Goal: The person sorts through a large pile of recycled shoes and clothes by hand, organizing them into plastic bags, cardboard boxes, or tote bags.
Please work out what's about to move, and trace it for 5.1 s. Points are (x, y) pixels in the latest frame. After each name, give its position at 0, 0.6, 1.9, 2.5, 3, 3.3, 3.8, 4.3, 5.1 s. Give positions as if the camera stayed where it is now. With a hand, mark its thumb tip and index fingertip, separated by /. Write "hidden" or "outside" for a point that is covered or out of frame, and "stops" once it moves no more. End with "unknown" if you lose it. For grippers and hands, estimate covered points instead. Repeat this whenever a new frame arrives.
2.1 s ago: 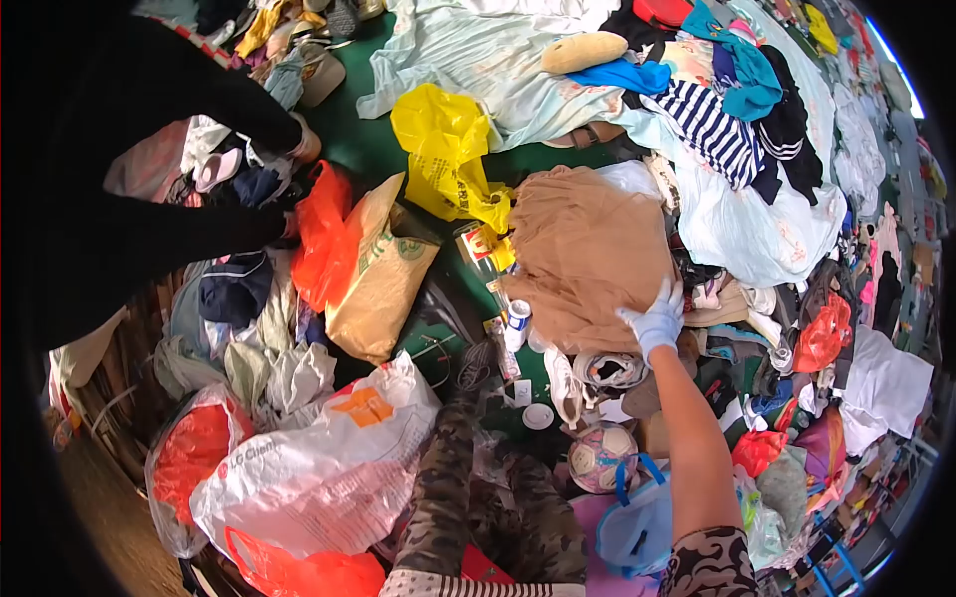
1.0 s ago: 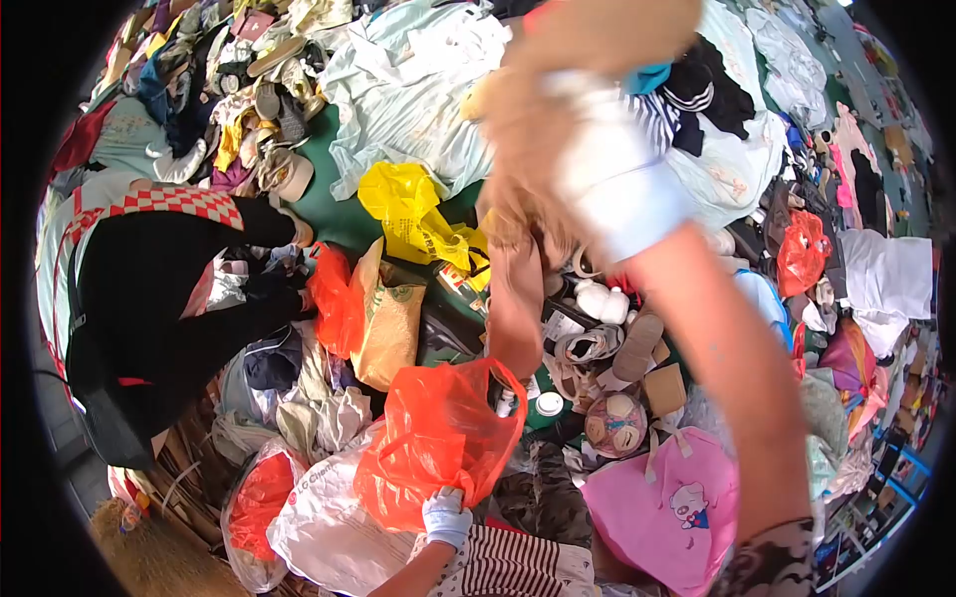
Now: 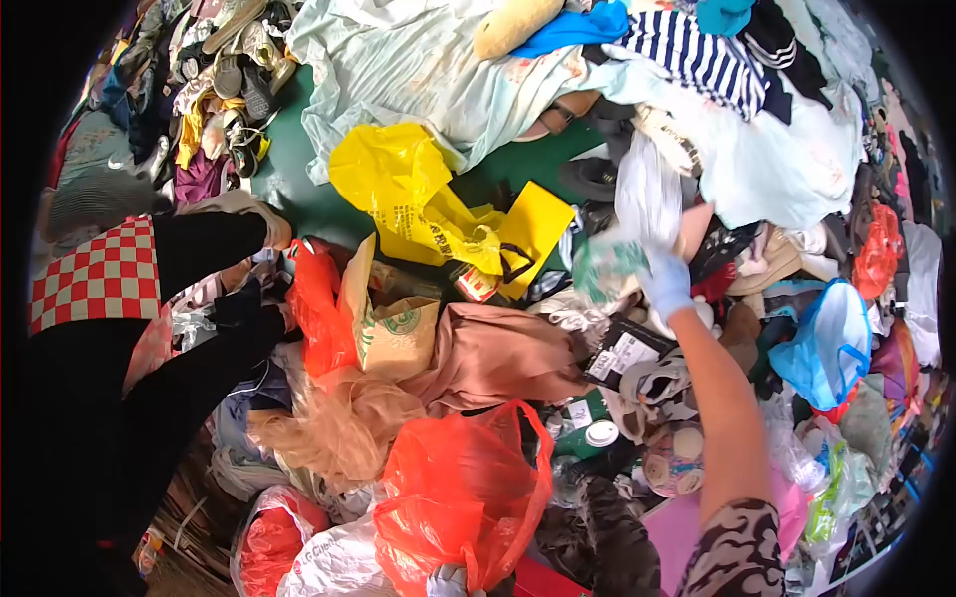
red plastic bag: (460, 500) (510, 554) (470, 596) outside outside outside outside outside outside
translucent plastic bag with green print: (630, 224) (620, 514) (657, 547) (664, 584) outside hidden hidden hidden hidden
bright yellow bag with black handles: (411, 197) (411, 197) (575, 436) outside outside outside outside hidden outside
left hand: (476, 587)/(460, 564) (606, 572)/(591, 541) (553, 565)/(560, 547) outside outside outside outside unknown
right hand: (645, 272)/(648, 249) outside (538, 594)/(536, 587) outside outside outside outside unknown

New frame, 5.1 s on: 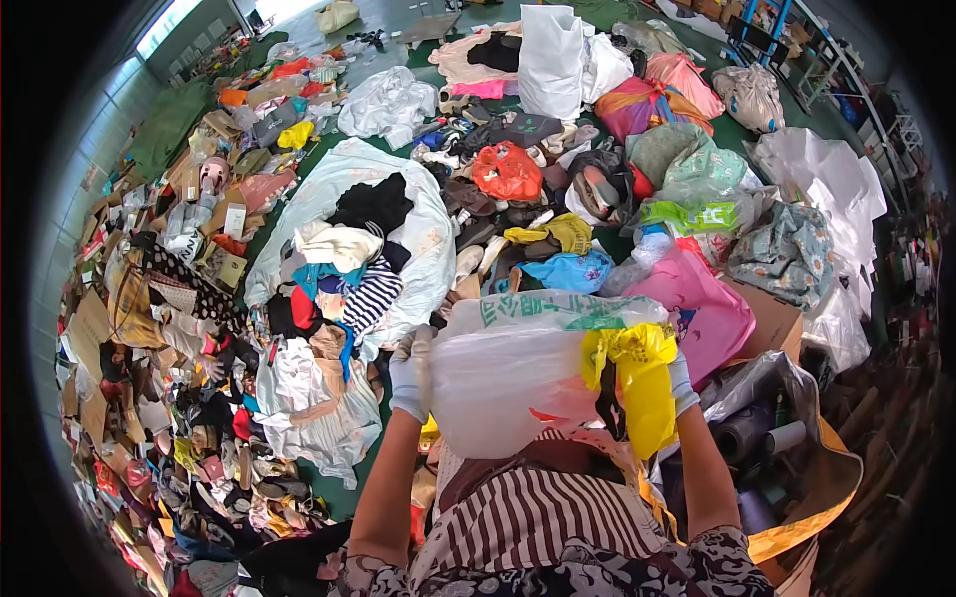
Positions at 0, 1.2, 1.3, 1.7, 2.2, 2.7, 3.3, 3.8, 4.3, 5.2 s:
red plastic bag: (565, 410) hidden hidden hidden (564, 400) (503, 369) (544, 388) (563, 416) (520, 475) (546, 436)
translucent plastic bag with green print: (515, 373) (520, 326) (526, 339) (457, 388) (472, 334) (529, 403) (470, 484) (474, 487) (494, 436) (525, 440)
bright yellow bag with black handles: (635, 381) (566, 405) (547, 383) (509, 399) (516, 283) (489, 388) (463, 486) (466, 495) hidden hidden
left hand: (426, 330)/(422, 329) (547, 397)/(552, 371) (512, 403)/(534, 389) (504, 453)/(509, 412) (461, 476)/(449, 451) (477, 472)/(464, 450) (489, 515)/(496, 516) (491, 518)/(495, 517) (493, 462)/(506, 465) (462, 482)/(478, 481)
right hand: (665, 340)/(645, 332) (526, 360)/(513, 342) (516, 361)/(502, 342) (482, 392)/(461, 378) (449, 340)/(439, 330) (483, 395)/(473, 394) (564, 382)/(560, 365) (560, 424)/(563, 422) (494, 442)/(491, 446) (703, 373)/(698, 359)

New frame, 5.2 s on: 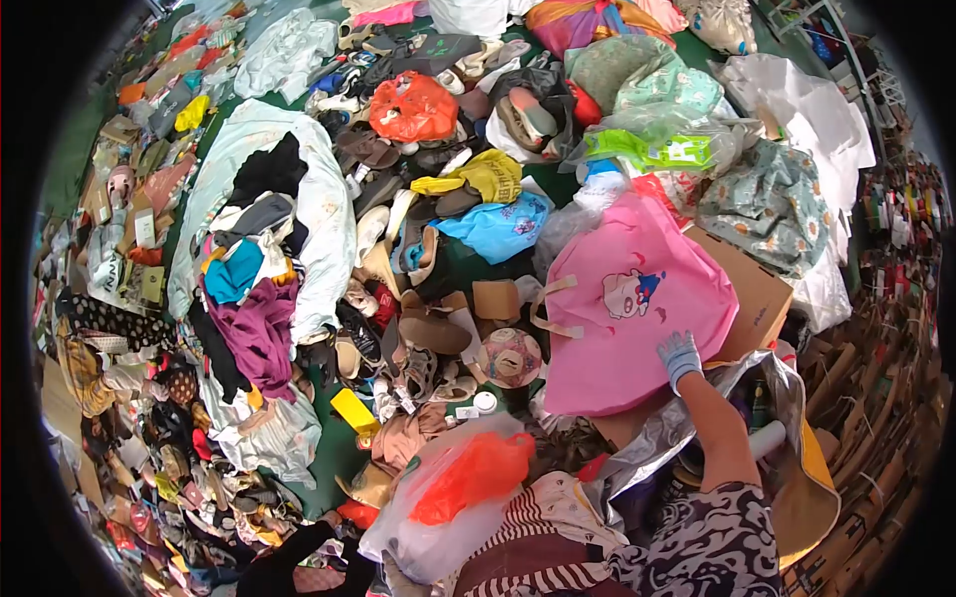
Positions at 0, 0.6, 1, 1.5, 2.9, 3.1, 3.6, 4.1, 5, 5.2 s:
red plastic bag: (471, 475) (393, 411) (369, 245) (803, 124) (647, 212) stops
translucent plastic bag with green print: (441, 500) (391, 452) (383, 226) (783, 142) (644, 177) stops
pink cartoon tote bag: (635, 306) (682, 232) (640, 370) (639, 382) (343, 541) (294, 531) (381, 515) (380, 519) (388, 468) (388, 468)
left hand: (382, 549)/(402, 537) (324, 478)/(339, 459) (409, 148)/(458, 144) (757, 291)/(741, 219) outside outside/(324, 594) (381, 579)/(380, 575) (427, 586)/(404, 584) (498, 514)/(493, 507) (513, 510)/(511, 503)
right hand: (667, 367)/(662, 346) (800, 331)/(797, 322) (639, 502)/(646, 477) (622, 467)/(630, 457) (475, 572)/(453, 563) (505, 510)/(498, 498) (516, 378)/(518, 363) (511, 452)/(510, 436) (522, 416)/(538, 401) (551, 403)/(568, 390)

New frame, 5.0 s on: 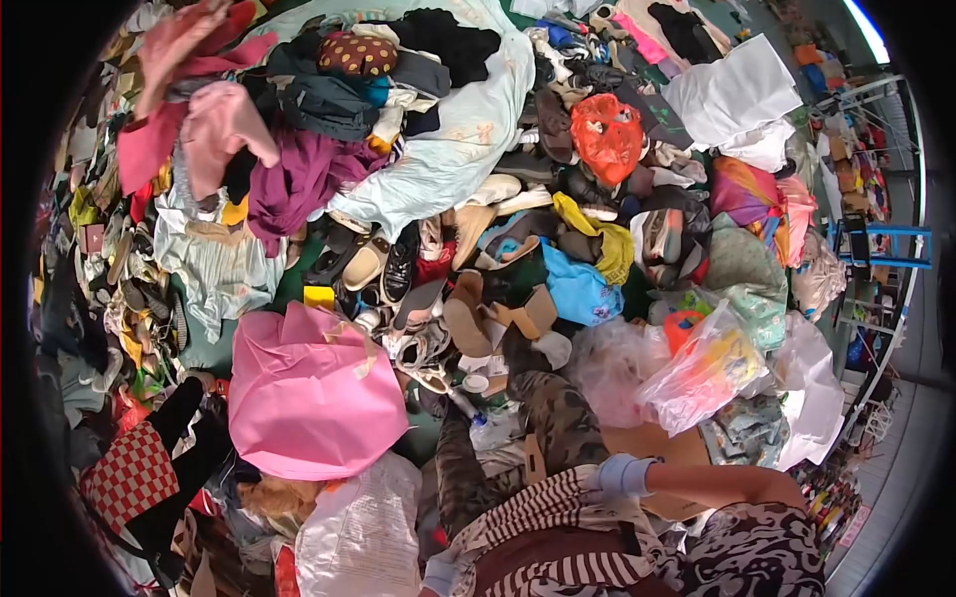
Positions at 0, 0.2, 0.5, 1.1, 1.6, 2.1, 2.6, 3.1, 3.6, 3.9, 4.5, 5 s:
brown suede boot: (468, 313) (468, 313) (468, 313) (468, 313) (468, 313) (479, 311) (477, 341) stops
crumpled dark plastic bag: hidden hidden hidden hidden hidden (488, 283) (530, 251) (524, 212) (474, 252) (429, 323) hidden hidden
left hand: (474, 551)/(462, 539) (495, 555)/(485, 544) (544, 514)/(534, 505) (479, 454)/(476, 439) (423, 407)/(419, 395) (474, 321)/(470, 310) (452, 340)/(451, 335) (437, 318)/(408, 293) (443, 274)/(453, 260) (404, 323)/(419, 307) (483, 311)/(477, 302) (513, 317)/(510, 305)
right hand: (583, 501)/(587, 491) (608, 503)/(612, 495) (618, 440)/(617, 434) (581, 332)/(568, 336) (519, 287)/(515, 285) (496, 295)/(495, 285) (558, 257)/(551, 232) (546, 242)/(535, 184) (488, 283)/(480, 256) (443, 344)/(437, 330) (654, 215)/(661, 201) (603, 276)/(609, 271)

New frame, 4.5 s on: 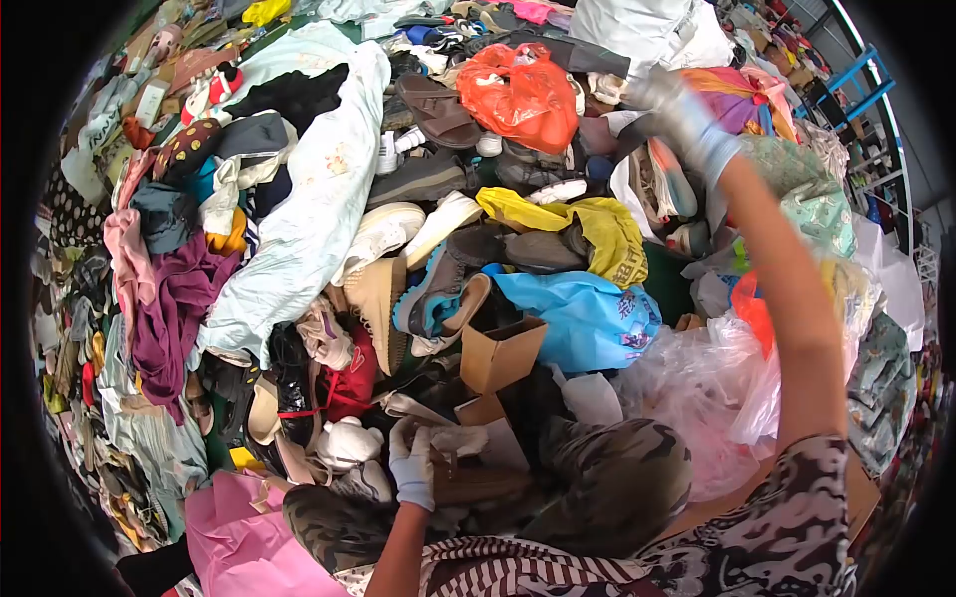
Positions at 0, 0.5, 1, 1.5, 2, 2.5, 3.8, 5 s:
blue tote bag: (583, 318) (591, 306) (227, 265) (456, 243) (538, 345) (469, 366) (241, 352) (253, 390)
mustard yellow printed bag: (586, 231) (586, 231) (586, 231) (586, 231) (586, 231) (586, 231) (419, 256) (341, 195)
left hand: (422, 430)/(409, 417) (477, 420)/(467, 402) (255, 410)/(276, 350) (371, 388)/(345, 341) (279, 500)/(247, 488) (313, 408)/(324, 384) (265, 451)/(274, 442) (258, 443)/(265, 435)
right hand: (631, 103)/(629, 82) (603, 278)/(608, 262) (352, 225)/(363, 232) (531, 283)/(523, 270) (556, 366)/(530, 333) (570, 391)/(545, 362) (254, 228)/(289, 220) (184, 319)/(170, 275)

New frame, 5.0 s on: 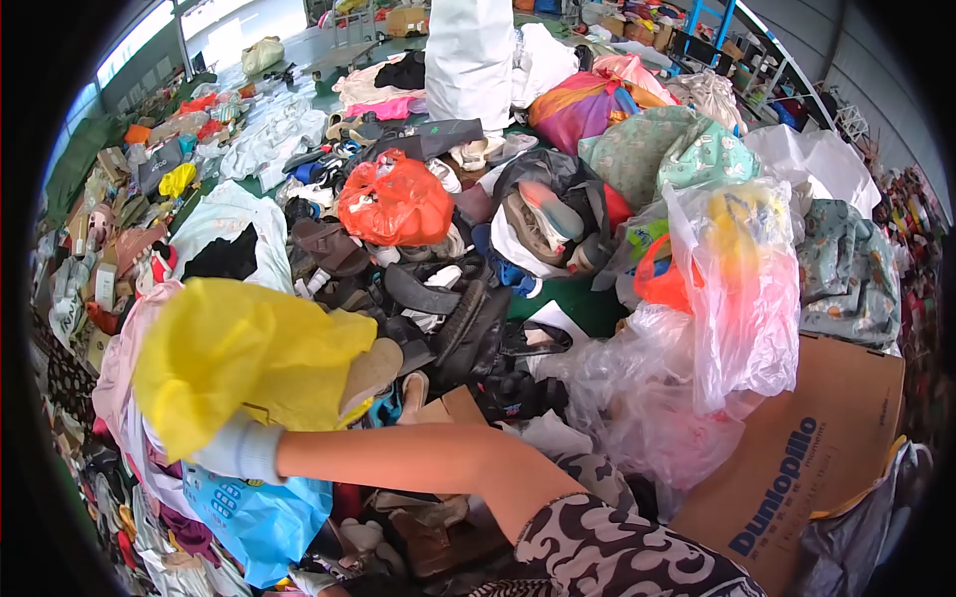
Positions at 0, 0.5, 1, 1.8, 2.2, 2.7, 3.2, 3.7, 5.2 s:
blue tote bag: (261, 515) (267, 522) (277, 427) (852, 246) (810, 222) (810, 237) stops
mustard yellow printed bag: (246, 358) (329, 450) (350, 248) (799, 262) (789, 355) stops
small brown cardboard box: (451, 409) (451, 409) (451, 409) (451, 409) (451, 409) (438, 434) (500, 400) (434, 384) (446, 391)
white paper sheet: (550, 436) (550, 436) (550, 436) (550, 436) (550, 436) (550, 436) (526, 418) hidden (489, 446)
left hand: (282, 560)/(287, 553) (366, 568)/(363, 572) (449, 542)/(440, 524) (396, 527)/(392, 512) (379, 515)/(376, 502) (367, 526)/(360, 515) (374, 526)/(370, 519) (357, 509)/(352, 498) (355, 497)/(347, 492)
right hand: (182, 448)/(168, 426) (342, 578)/(336, 566) (355, 308)/(346, 291) (834, 297)/(825, 312) (769, 360)/(779, 365) (419, 451)/(419, 401) (532, 423)/(518, 418) (407, 411)/(399, 396) (440, 434)/(445, 429)

